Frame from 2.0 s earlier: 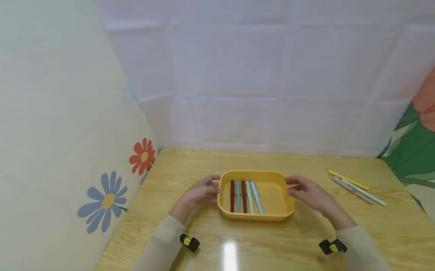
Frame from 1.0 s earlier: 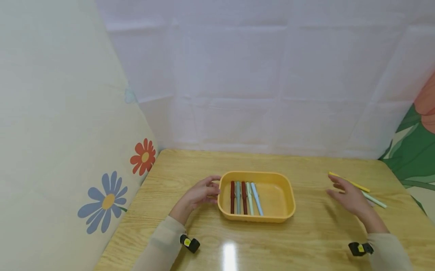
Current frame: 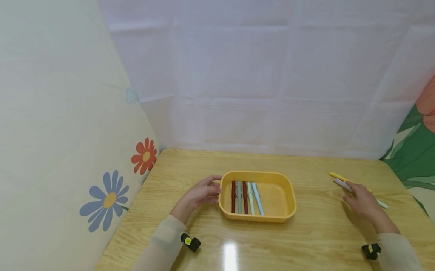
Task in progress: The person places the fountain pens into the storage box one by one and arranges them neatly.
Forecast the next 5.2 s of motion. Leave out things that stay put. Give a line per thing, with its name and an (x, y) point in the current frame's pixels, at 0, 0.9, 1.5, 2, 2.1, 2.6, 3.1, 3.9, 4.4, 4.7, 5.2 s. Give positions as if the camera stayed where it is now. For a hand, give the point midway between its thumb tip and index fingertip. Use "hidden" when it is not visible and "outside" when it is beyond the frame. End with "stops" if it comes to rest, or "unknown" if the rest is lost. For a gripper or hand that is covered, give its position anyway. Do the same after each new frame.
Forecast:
pale pink fountain pen: (353, 191) (350, 192) (346, 195) (340, 201) (340, 202) (338, 203) (329, 195) (308, 189) (298, 189) (293, 189) (285, 188)
right hand: (329, 187) (329, 189) (328, 191) (321, 193) (321, 195) (319, 195) (312, 187) (292, 184) (281, 184) (276, 184) (268, 182)

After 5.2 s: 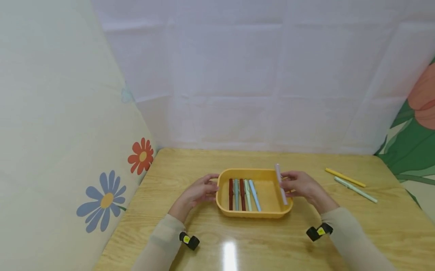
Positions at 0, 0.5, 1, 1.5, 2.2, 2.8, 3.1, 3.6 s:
pale pink fountain pen: (281, 184) (275, 185) (269, 189) (264, 192) (260, 195) stops
right hand: (265, 180) (258, 181) (253, 184) (249, 189) (245, 194) stops

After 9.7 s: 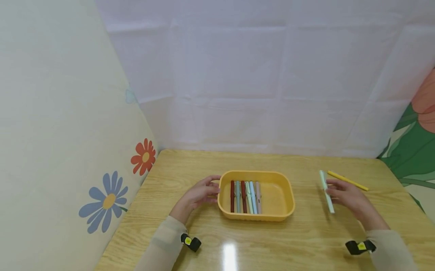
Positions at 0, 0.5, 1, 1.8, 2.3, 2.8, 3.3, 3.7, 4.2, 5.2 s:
mint green fountain pen: (327, 191) (320, 191) (312, 192) (299, 191) (294, 190) (287, 189) (279, 189) (275, 189) (272, 191) (268, 195)
right hand: (311, 184) (304, 184) (295, 183) (282, 183) (278, 182) (270, 181) (263, 182) (259, 183) (257, 185) (252, 189)

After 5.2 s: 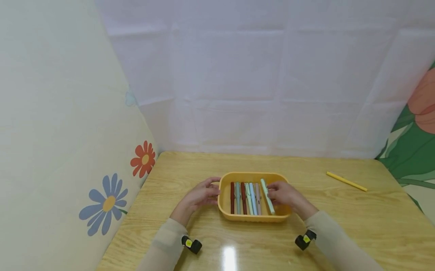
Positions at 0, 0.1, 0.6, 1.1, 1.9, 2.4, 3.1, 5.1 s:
right hand: (253, 191) (252, 191) (251, 192) (251, 193) (251, 196) (251, 194) (259, 185) (326, 176)

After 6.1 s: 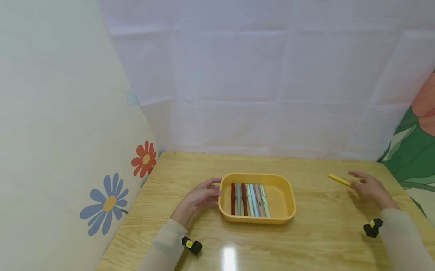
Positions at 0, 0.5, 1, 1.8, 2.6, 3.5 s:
yellow fountain pen: (349, 184) (348, 184) (343, 186) (329, 181) (309, 178) (292, 185)
right hand: (334, 176) (332, 182) (330, 184) (310, 182) (291, 180) (277, 186)

